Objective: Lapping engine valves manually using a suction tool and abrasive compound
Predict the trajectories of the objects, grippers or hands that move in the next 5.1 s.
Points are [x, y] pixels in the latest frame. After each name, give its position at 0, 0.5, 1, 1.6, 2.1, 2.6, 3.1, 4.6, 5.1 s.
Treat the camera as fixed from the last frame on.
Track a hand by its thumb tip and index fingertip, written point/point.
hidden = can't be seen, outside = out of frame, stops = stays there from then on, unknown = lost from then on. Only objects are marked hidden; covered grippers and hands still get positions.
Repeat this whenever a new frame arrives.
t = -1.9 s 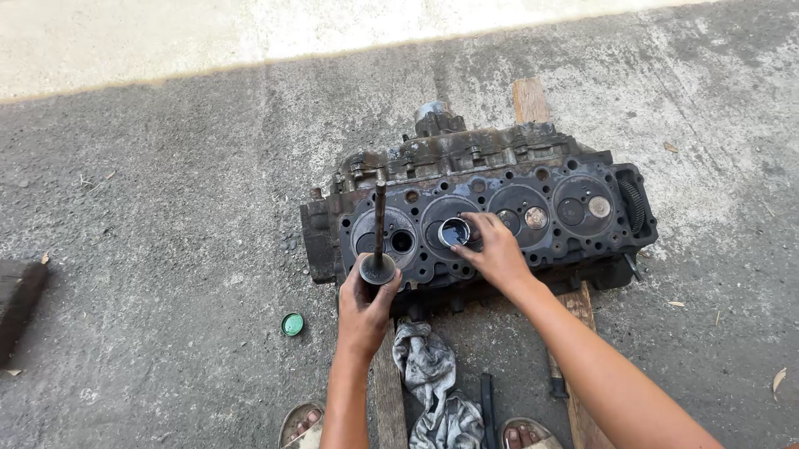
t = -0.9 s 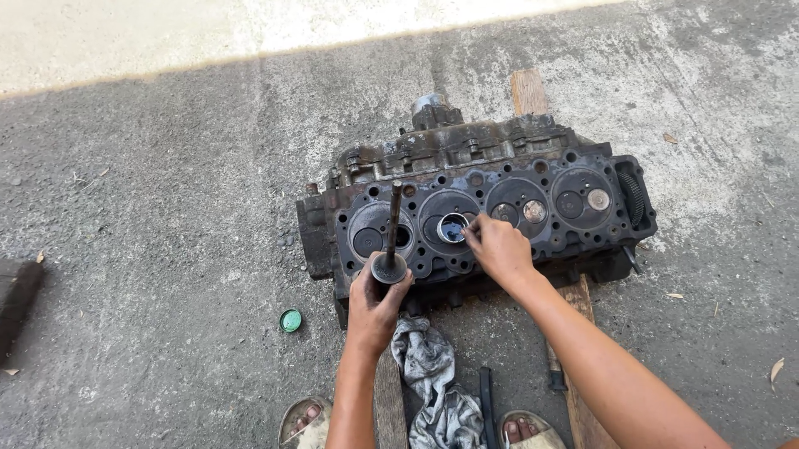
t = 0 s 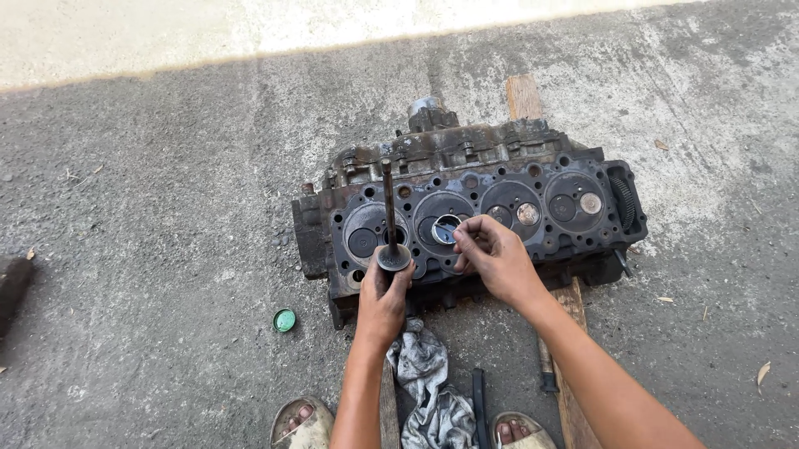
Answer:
suction lapping stick: [391, 278] [408, 311] [410, 311] [412, 311] [411, 315] [400, 273] [416, 309] stops
thin applicator stick: [449, 228] [414, 257] [414, 258] [418, 251] [448, 227] [455, 219] [465, 235] [417, 252] [421, 250]
left hand: [411, 261]/[409, 265] [410, 257]/[408, 257] [410, 256]/[408, 257] [412, 256]/[411, 259] [414, 258]/[415, 263] [415, 259]/[416, 254] [424, 262]/[413, 252] [416, 257]/[404, 250] [416, 255]/[404, 251]
right hand: [457, 235]/[456, 238] [428, 262]/[427, 265] [429, 263]/[427, 266] [431, 256]/[430, 261] [456, 234]/[457, 236] [466, 229]/[467, 227] [473, 238]/[476, 239] [433, 261]/[433, 260] [435, 258]/[436, 259]

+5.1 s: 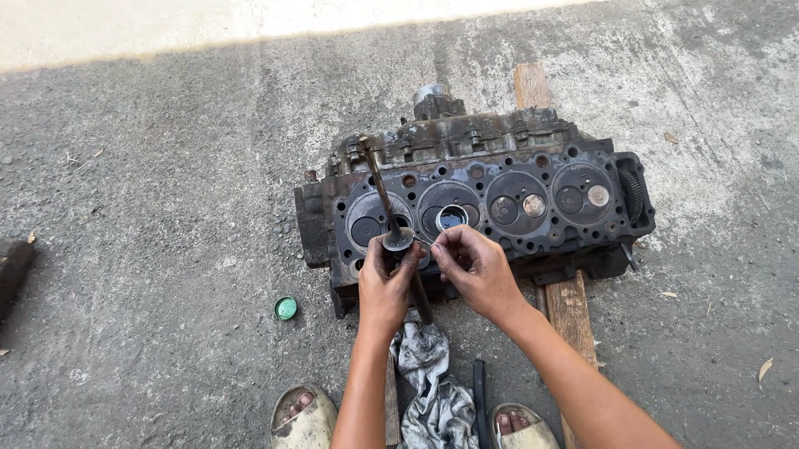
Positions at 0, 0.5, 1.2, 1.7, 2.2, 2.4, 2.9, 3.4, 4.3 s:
thin applicator stick: [423, 242] [427, 233] [414, 247] [422, 235] [409, 250] [426, 238] [455, 217] [457, 216] [450, 217]
right hand: [437, 251]/[438, 252] [442, 244]/[443, 246] [426, 256]/[429, 256] [436, 245]/[437, 249] [419, 257]/[421, 259] [423, 254]/[424, 254] [465, 226]/[469, 223] [464, 228]/[468, 226] [456, 225]/[457, 224]

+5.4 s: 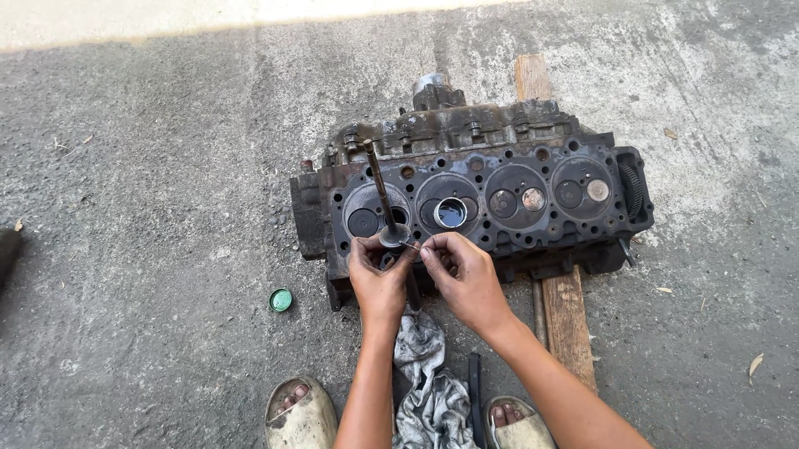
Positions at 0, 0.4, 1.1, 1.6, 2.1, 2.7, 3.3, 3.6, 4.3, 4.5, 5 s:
metal engine valve: [387, 211] [387, 211] [387, 212] [404, 212] [398, 212] [372, 218] [371, 220] [373, 221] [367, 227] stops
suction lapping stick: [413, 293] [413, 294] [414, 293] [415, 293] [412, 304] [407, 320] [407, 321] [407, 321] stops
thin applicator stick: [412, 246] [417, 242] [411, 248] [450, 209] [469, 213] [410, 250] [405, 252] [412, 246] [401, 260] stops
left hand: [423, 245]/[390, 243] [424, 245]/[391, 243] [422, 247]/[390, 246] [418, 248]/[411, 234] [415, 256]/[419, 236] [415, 255]/[404, 269] [415, 259]/[406, 273] [413, 262]/[402, 272] [411, 268]/[401, 278] [409, 274]/[397, 281] [411, 282]/[397, 283]
right hand: [427, 254]/[425, 253] [432, 252]/[429, 253] [421, 252]/[420, 251] [462, 215]/[464, 217] [477, 218]/[477, 219] [429, 257]/[425, 257] [421, 259]/[419, 262] [429, 255]/[426, 257] [416, 264]/[416, 264] stops

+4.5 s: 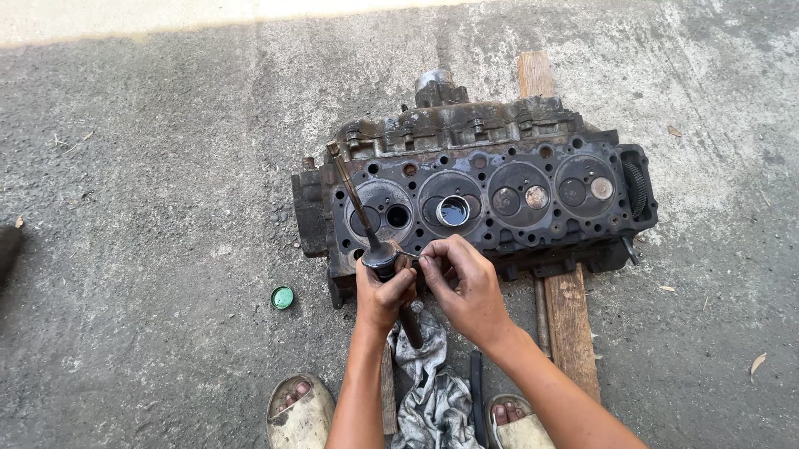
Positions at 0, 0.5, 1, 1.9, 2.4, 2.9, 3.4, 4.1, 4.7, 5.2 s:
metal engine valve: [367, 226] [370, 228] [373, 229] [370, 212] [421, 211] [408, 227] [404, 217] hidden hidden hidden
suction lapping stick: [408, 321] [408, 325] [406, 325] [426, 307] [506, 256] [472, 241] [452, 204] [411, 223] [415, 216] [395, 199]
left hand: [411, 271]/[399, 278] [413, 279]/[399, 280] [411, 285]/[396, 284] [407, 255]/[413, 252] [417, 318]/[425, 284] [429, 334]/[430, 313] [427, 328]/[428, 316] [390, 226]/[387, 198] [405, 171]/[408, 141] [378, 154]/[370, 123]
right hand: [422, 260]/[422, 261] [421, 262]/[419, 262] [427, 254]/[427, 254] [420, 338]/[407, 329] [475, 254]/[482, 254] [451, 240]/[453, 239] [428, 200]/[435, 202] [442, 183]/[413, 151] [426, 166]/[417, 135] [396, 183]/[394, 146]

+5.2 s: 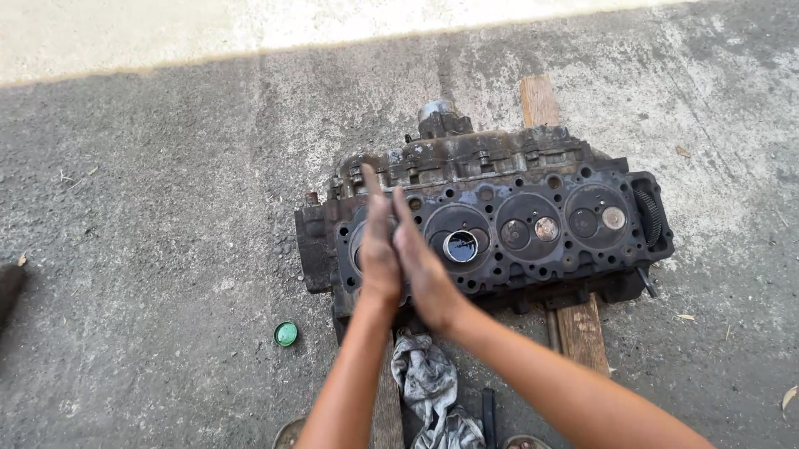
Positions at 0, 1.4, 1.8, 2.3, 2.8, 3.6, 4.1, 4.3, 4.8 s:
suction lapping stick: [396, 239] [387, 234] [386, 230] [423, 227] [379, 238] [412, 249] [415, 251] [420, 244] [407, 234]
left hand: [377, 197]/[369, 162] [366, 196]/[362, 164] [360, 192]/[362, 163] [422, 230]/[406, 197] [350, 200]/[352, 173] [394, 219]/[385, 184] [403, 209]/[399, 178] [415, 215]/[402, 182] [385, 212]/[388, 179]
right hand: [396, 227]/[393, 185] [395, 242]/[393, 201] [391, 223]/[390, 189] [424, 175]/[420, 151] [383, 237]/[384, 200] [407, 205]/[397, 177] [410, 203]/[403, 173] [416, 189]/[400, 167] [416, 192]/[403, 168]

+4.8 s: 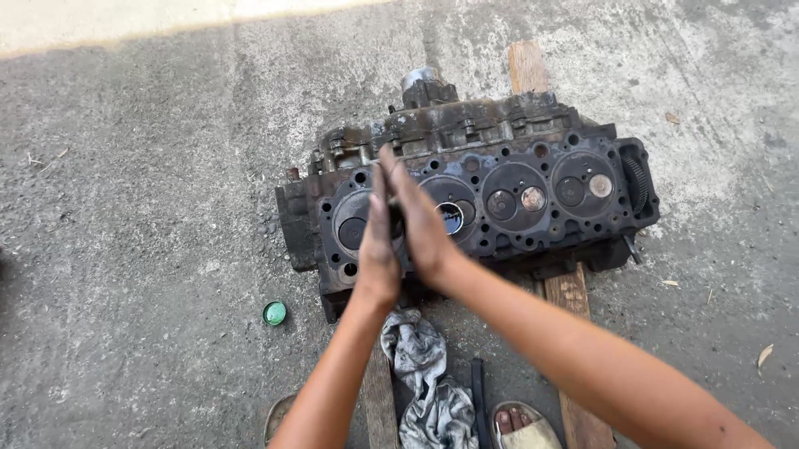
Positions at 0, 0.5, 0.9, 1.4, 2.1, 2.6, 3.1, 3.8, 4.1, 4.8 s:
suction lapping stick: [396, 215] [397, 235] stops
stained grey-white rag: [422, 369] [420, 359] [429, 365] [411, 377] [374, 305] [376, 311] [398, 328] [408, 314] [410, 313] [404, 364]
left hand: [373, 192]/[377, 159] [431, 389]/[391, 353] [446, 395]/[415, 340] [372, 322]/[387, 323] [364, 239]/[374, 216] [363, 250]/[367, 228] [372, 290]/[362, 280] [392, 271]/[389, 255] [410, 311]/[411, 295] [386, 337]/[392, 323]
right hand: [406, 171]/[393, 147] [465, 215]/[447, 189] [446, 281]/[435, 270] [417, 332]/[398, 336] [426, 316]/[413, 315] [423, 315]/[411, 313] [435, 307]/[422, 305] [431, 315]/[415, 311] [425, 319]/[419, 302] [381, 298]/[388, 267]

